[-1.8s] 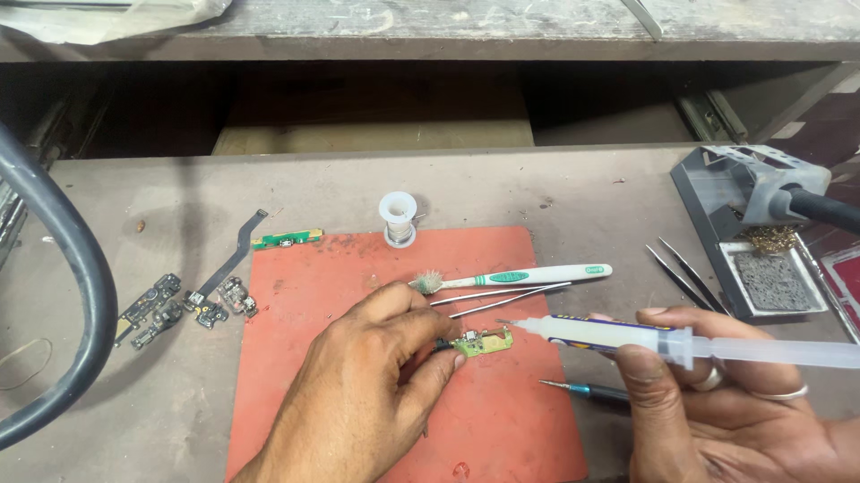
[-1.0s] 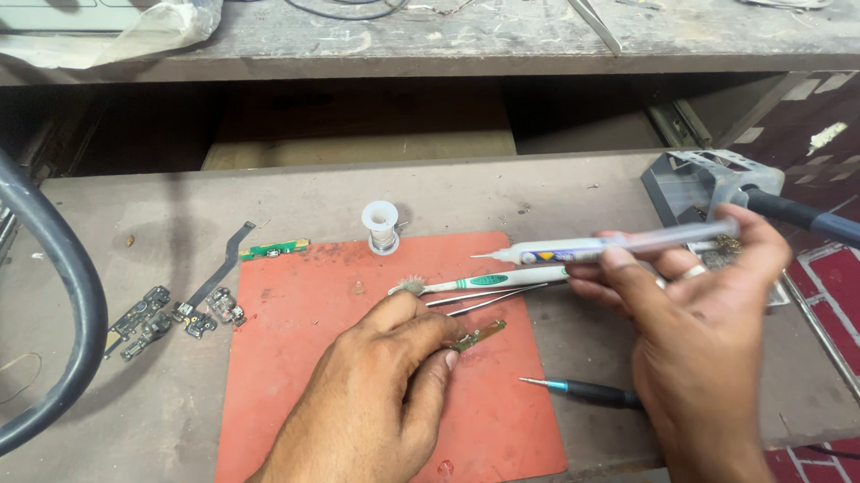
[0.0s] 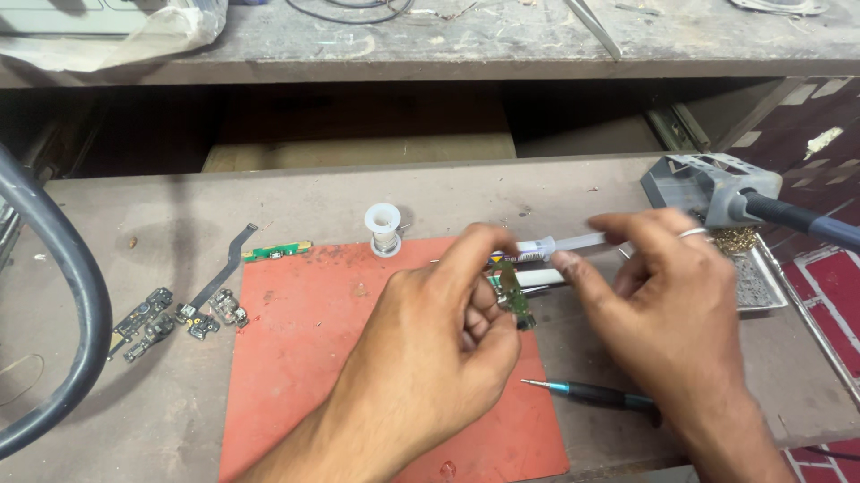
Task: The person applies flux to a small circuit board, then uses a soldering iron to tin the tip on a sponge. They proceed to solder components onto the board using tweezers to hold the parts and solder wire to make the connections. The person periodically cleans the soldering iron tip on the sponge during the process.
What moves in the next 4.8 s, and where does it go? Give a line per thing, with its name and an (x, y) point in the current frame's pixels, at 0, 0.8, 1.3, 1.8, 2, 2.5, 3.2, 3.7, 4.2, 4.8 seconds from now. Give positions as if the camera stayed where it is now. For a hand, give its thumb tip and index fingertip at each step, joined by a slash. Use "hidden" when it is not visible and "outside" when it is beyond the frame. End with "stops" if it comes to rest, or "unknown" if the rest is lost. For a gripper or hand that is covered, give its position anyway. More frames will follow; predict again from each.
small light-green circuit board: (511, 293) (508, 326) (478, 348) (473, 348) (474, 350) (479, 347) (481, 349) (482, 348) (485, 345) hidden
black and teal screwdriver: (599, 394) (599, 394) (599, 394) (599, 394) (599, 394) (599, 394) (631, 357) (587, 258) (593, 247) (593, 247)
left hand: (504, 321)/(513, 263) (486, 344)/(491, 315) (452, 366)/(455, 330) (442, 360)/(450, 332) (442, 363)/(449, 342) (437, 349)/(451, 331) (470, 351)/(487, 319) (478, 368)/(495, 327) (468, 361)/(487, 323) (701, 253)/(711, 227)
right hand: (564, 262)/(596, 230) (554, 326)/(545, 313) (519, 361)/(507, 338) (510, 362)/(501, 341) (508, 364)/(499, 340) (594, 365)/(590, 340) (609, 368)/(608, 347) (601, 265)/(593, 255) (653, 261)/(674, 261) (741, 251)/(751, 237)

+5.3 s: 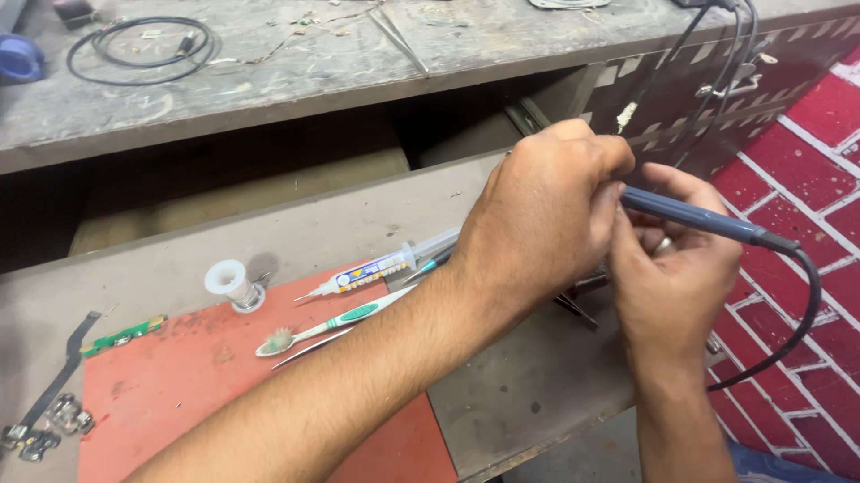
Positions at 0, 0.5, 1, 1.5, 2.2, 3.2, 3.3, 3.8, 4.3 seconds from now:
blue soldering iron: (679, 212) (759, 290) (679, 264) (669, 259) (668, 258) (663, 273) (658, 268) (655, 262) (658, 269)
left hand: (616, 181)/(620, 173) (565, 168)/(587, 149) (529, 177)/(563, 155) (525, 174)/(559, 155) (525, 174)/(557, 154) (529, 174)/(561, 154) (531, 176)/(560, 157) (529, 174)/(557, 156) (525, 172)/(557, 152)
right hand: (614, 195)/(647, 167) (689, 240)/(701, 232) (608, 222)/(614, 219) (598, 237)/(604, 213) (599, 223)/(610, 202) (595, 232)/(599, 213) (595, 228)/(604, 210) (592, 223)/(600, 203) (587, 236)/(594, 215)

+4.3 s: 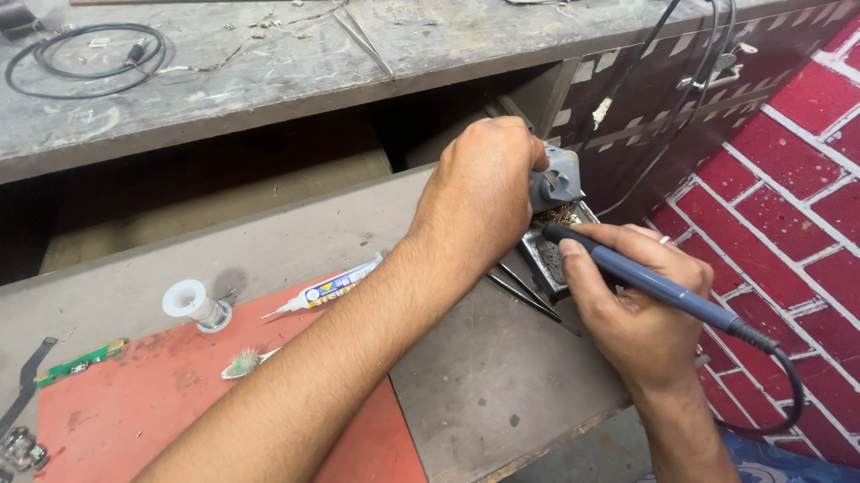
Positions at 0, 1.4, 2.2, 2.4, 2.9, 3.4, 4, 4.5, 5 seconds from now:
blue soldering iron: (641, 275) (643, 285) (639, 281) (640, 284) (643, 273) (651, 269) (670, 272) (663, 273) (663, 275)
left hand: (508, 179)/(539, 159) (525, 183)/(541, 169) (513, 183)/(542, 166) (519, 182)/(544, 167) (529, 178)/(551, 157) stops
right hand: (570, 244)/(576, 223) (576, 246)/(580, 232) (572, 239)/(580, 222) (574, 245)/(580, 231) (581, 237)/(592, 219) (585, 235)/(594, 217) (601, 233)/(607, 214) stops

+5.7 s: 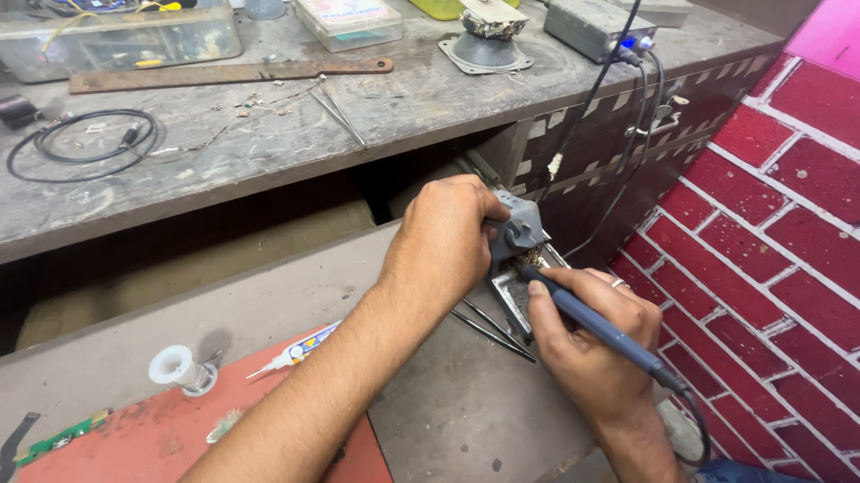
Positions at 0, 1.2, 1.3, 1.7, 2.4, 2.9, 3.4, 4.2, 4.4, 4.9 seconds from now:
blue soldering iron: (591, 321) (578, 348) (538, 355) (468, 379) (457, 381) (453, 383) stops
white solder wire spool: (183, 370) (183, 370) (183, 370) (183, 370) (232, 405) (265, 407) (268, 410) (262, 415) (257, 417) (253, 417)
left hand: (487, 229)/(505, 213) (278, 290)/(298, 265) (213, 341)/(224, 299) (136, 437)/(96, 366) (171, 464)/(170, 396) (210, 460)/(210, 404) (217, 462)/(217, 403) stops
right hand: (539, 286)/(544, 271) (543, 341)/(510, 317) (493, 350)/(463, 334) (431, 379)/(401, 362) (422, 380)/(396, 371) (421, 385)/(397, 375) (416, 389)/(393, 378) stops

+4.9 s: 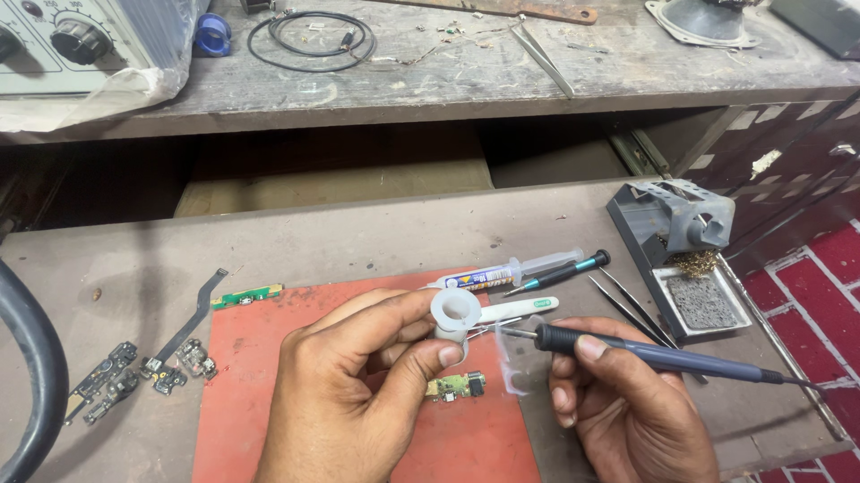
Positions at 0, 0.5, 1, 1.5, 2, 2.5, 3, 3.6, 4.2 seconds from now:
blue soldering iron: (642, 354) (642, 354) (645, 356) (648, 358) (649, 356) (666, 358) (658, 356) (655, 355) (647, 350)
white solder wire spool: (454, 319) (454, 320) (345, 276) (307, 253) stops
silver tweezers: (488, 326) (488, 326) (488, 326) (488, 326) (453, 340) (437, 316) (354, 333) (369, 389) (372, 390)
white and green toothbrush: (499, 311) (499, 311) (499, 311) (499, 311) (499, 311) (463, 324) (464, 345) (456, 336) (456, 336)
left hand: (446, 348)/(455, 294) (448, 347)/(454, 294) (341, 292)/(317, 213) (304, 271)/(299, 240) (424, 362)/(429, 351) (375, 354)/(376, 332) (377, 370)/(372, 364) (401, 398)/(401, 374) (405, 403)/(402, 379)
right hand: (599, 350)/(563, 330) (599, 352)/(565, 333) (598, 350)/(567, 328) (598, 351)/(567, 329) (606, 346)/(570, 327) (632, 341)/(594, 320) (626, 341)/(590, 320) (619, 344)/(583, 319) (616, 341)/(580, 317)

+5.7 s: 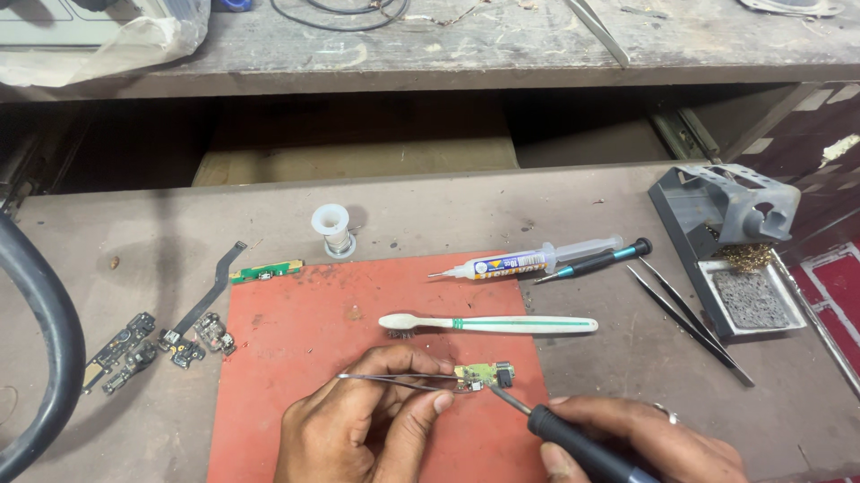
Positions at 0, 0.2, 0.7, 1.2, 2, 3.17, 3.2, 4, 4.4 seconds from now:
blue soldering iron: (598, 456) (591, 455) (579, 458) (569, 461) (547, 469) stops
right hand: (552, 438)/(563, 405) (544, 430)/(554, 407) (537, 451)/(544, 417) (534, 454)/(548, 426) (548, 454)/(553, 480) (524, 465)/(535, 431) (524, 464)/(535, 431) (537, 481)/(539, 436) outside/(535, 436)

